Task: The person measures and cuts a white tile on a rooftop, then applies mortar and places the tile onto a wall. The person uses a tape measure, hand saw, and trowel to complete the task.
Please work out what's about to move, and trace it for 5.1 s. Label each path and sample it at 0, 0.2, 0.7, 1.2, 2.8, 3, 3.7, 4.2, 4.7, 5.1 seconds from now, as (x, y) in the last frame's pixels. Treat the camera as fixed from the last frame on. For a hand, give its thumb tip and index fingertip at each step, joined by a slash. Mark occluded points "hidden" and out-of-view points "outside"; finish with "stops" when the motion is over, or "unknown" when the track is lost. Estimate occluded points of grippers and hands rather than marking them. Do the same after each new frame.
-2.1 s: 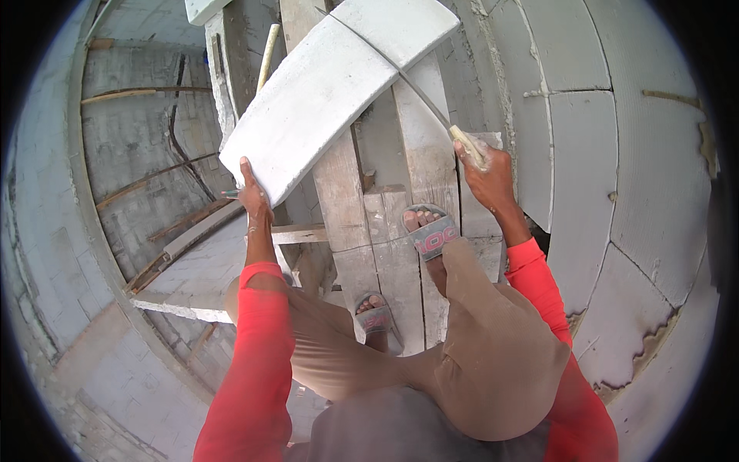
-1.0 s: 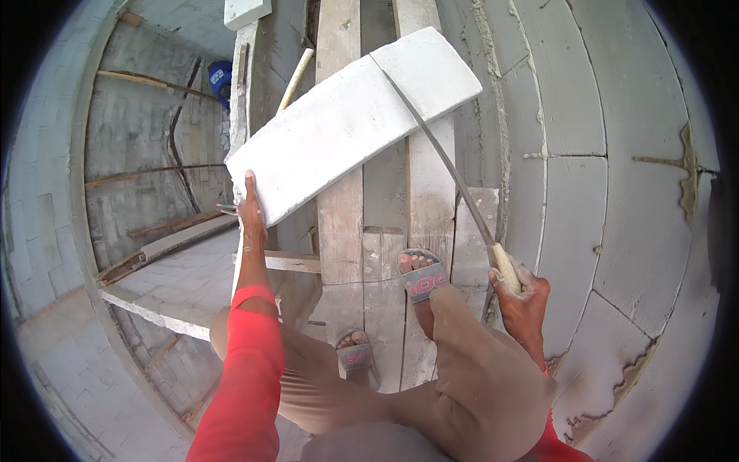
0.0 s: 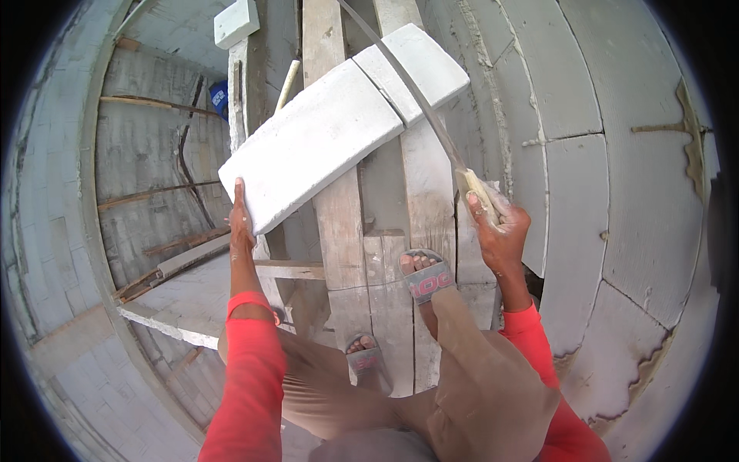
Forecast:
long white concrete block: (312, 144) (313, 150) (313, 161) (314, 161) (331, 184) (343, 191) (329, 222) (331, 224) (326, 232) (327, 234)
hand saw: (430, 113) (465, 151) (502, 333) (424, 155) (427, 142) (427, 150) (401, 159) (427, 146) (458, 225) (455, 193)
left hand: (241, 181)/(248, 189) (245, 191)/(252, 193) (246, 201)/(255, 201) (232, 196)/(254, 192) (315, 217)/(287, 180) (316, 243)/(291, 207) (307, 268)/(287, 231) (311, 267)/(290, 234) (312, 270)/(292, 228) (312, 274)/(289, 229)
right hand: (472, 207)/(478, 191) (496, 259)/(496, 248) (506, 342)/(512, 332) (510, 266)/(504, 268) (492, 241)/(492, 225) (492, 250)/(492, 232) (478, 243)/(473, 231) (500, 255)/(493, 241) (507, 288)/(506, 290) (513, 270)/(512, 283)

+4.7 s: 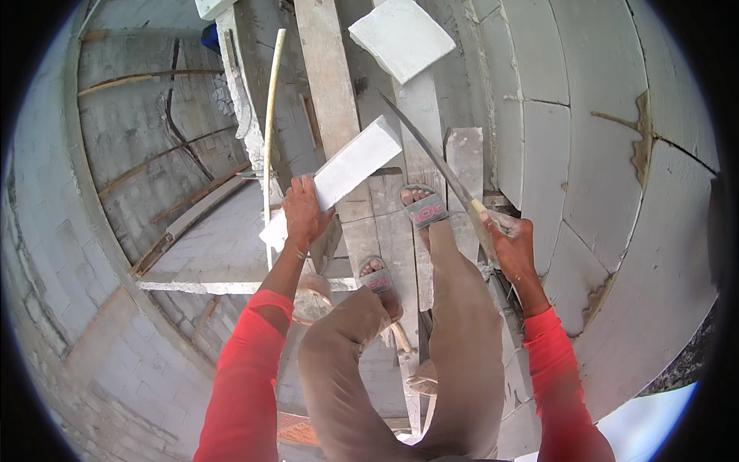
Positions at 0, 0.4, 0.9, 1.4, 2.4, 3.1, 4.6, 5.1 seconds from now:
long white concrete block: (337, 177) (337, 178) (339, 178) (338, 180) (382, 140) (374, 137) stops
hand saw: (445, 171) (440, 149) (443, 144) (441, 172) (431, 94) (361, 51) (378, 31) (378, 31)
left hand: (328, 209)/(309, 177) (328, 212)/(304, 178) (326, 214)/(303, 178) (327, 217)/(306, 181) (382, 160)/(385, 121) (403, 332)/(401, 329) (308, 368)/(316, 352) (287, 388)/(291, 373)
right hand: (482, 221)/(483, 221) (485, 208)/(486, 217) (493, 202)/(489, 205) (485, 215)/(485, 216) (503, 174)/(506, 157) (396, 74)/(397, 61) unknown

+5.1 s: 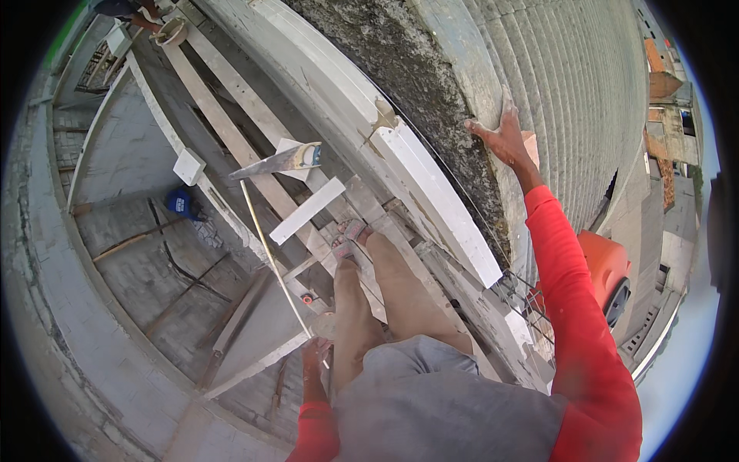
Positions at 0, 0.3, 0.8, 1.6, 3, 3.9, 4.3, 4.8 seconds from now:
pale orange mortar bucket: (449, 344) (449, 344) (449, 344) (449, 344) (449, 344) (444, 342) (455, 346) (433, 315)
left hand: (316, 337)/(319, 335) (307, 312)/(309, 309) (307, 360)/(307, 357) (535, 133)/(527, 117) (368, 155)/(354, 132) (414, 267)/(414, 247) (401, 269)/(401, 250) (394, 263)/(394, 245)
right hand: (468, 126)/(504, 93) (469, 121)/(500, 89) (460, 118)/(494, 84) (538, 355)/(516, 309) (418, 340)/(408, 338) (444, 353)/(446, 356) (447, 348)/(441, 352) (431, 318)/(421, 322)

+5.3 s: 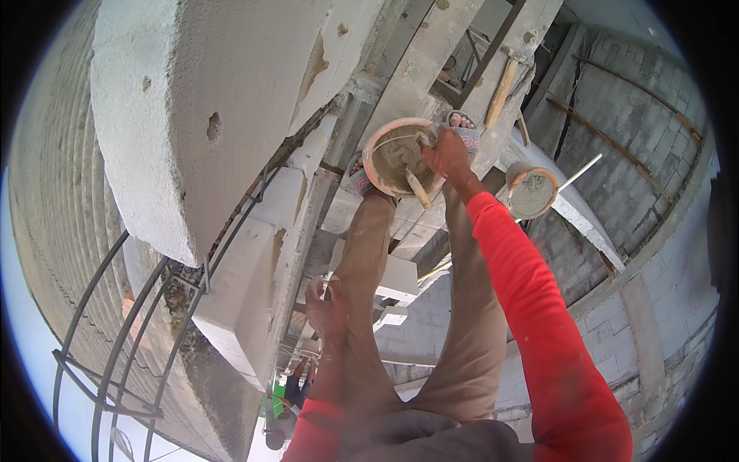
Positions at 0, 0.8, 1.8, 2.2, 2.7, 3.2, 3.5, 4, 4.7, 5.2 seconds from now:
wooden-handled trowel: (411, 178) (422, 171) (344, 318) (228, 346) (217, 331) (282, 371) (466, 222) (420, 165) (218, 339) (193, 320)
left hand: (334, 280)/(319, 280) (336, 289)/(323, 287) (371, 457)/(373, 438) (162, 439)/(158, 419) (200, 352)/(168, 345) (199, 349)/(166, 344) (193, 348)/(164, 346) (177, 375)/(151, 367) (192, 353)/(162, 349) (195, 354)/(165, 351)
right hand: (427, 150)/(439, 144) (419, 189)/(423, 184) (438, 323)/(428, 292) (289, 344)/(262, 321) (268, 346)/(265, 335) (326, 365)/(304, 344) (469, 254)/(478, 242) (418, 185)/(424, 182) (278, 336)/(282, 332) (188, 275)/(201, 287)

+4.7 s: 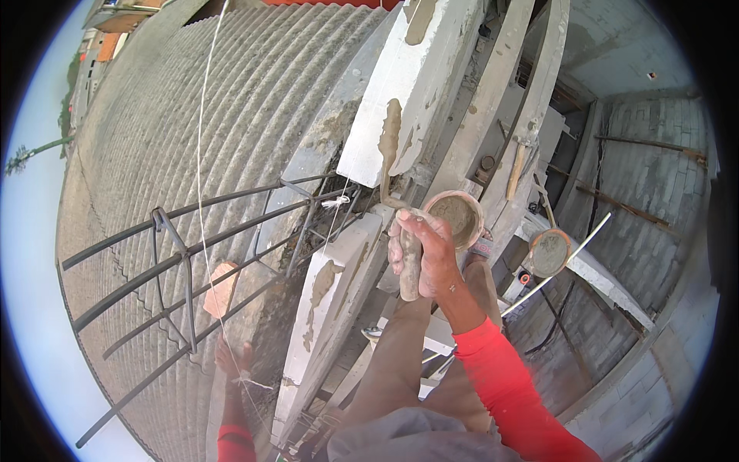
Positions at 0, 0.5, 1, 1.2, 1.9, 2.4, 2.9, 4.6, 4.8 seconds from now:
wooden-handled trowel: (391, 191) (382, 195) (371, 220) (369, 222) (448, 250) (451, 242) (487, 79) (452, 245) (469, 232)
left hand: (246, 346)/(217, 334) (253, 343)/(221, 335) (253, 344)/(221, 340) (252, 344)/(221, 338) (241, 351)/(212, 340) (231, 359)/(207, 345) (252, 347)/(222, 338) (221, 367)/(201, 352) (232, 359)/(208, 346)
right hand: (408, 202)/(400, 222) (374, 183)/(364, 202) (362, 224)/(354, 238) (355, 224)/(351, 234) (449, 262)/(458, 259) (456, 253)/(465, 253) (534, 103)/(541, 86) (460, 255)/(463, 250) (484, 248)/(494, 242)

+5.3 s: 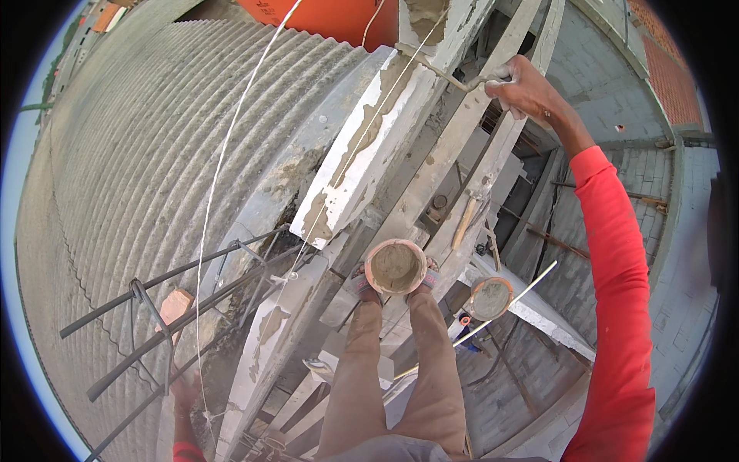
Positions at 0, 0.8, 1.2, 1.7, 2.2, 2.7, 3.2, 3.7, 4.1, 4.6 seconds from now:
long white concrete block: (385, 370) (385, 370) (385, 370) (385, 370) (385, 370) (385, 370) (385, 370) (405, 356) (471, 382) (493, 394)
wooden-handled trowel: (453, 79) (379, 185) (405, 224) (407, 192) (398, 283) stops
left hand: (196, 373)/(169, 360) (198, 374)/(170, 359) (195, 373)/(168, 357) (176, 382)/(162, 374) (251, 459)/outside (337, 321)/(333, 318) (324, 298)/(314, 294) (331, 298)/(321, 297) (358, 323)/(355, 319) (435, 389)/(432, 365)
right hand: (499, 97)/(508, 102) (405, 207)/(391, 173) (411, 242)/(409, 214) (410, 225)/(410, 237) (414, 300)/(421, 298) (442, 386)/(438, 390) (366, 382)/(359, 385) (364, 373)/(366, 372) (414, 388)/(426, 394) (458, 400)/(487, 385)

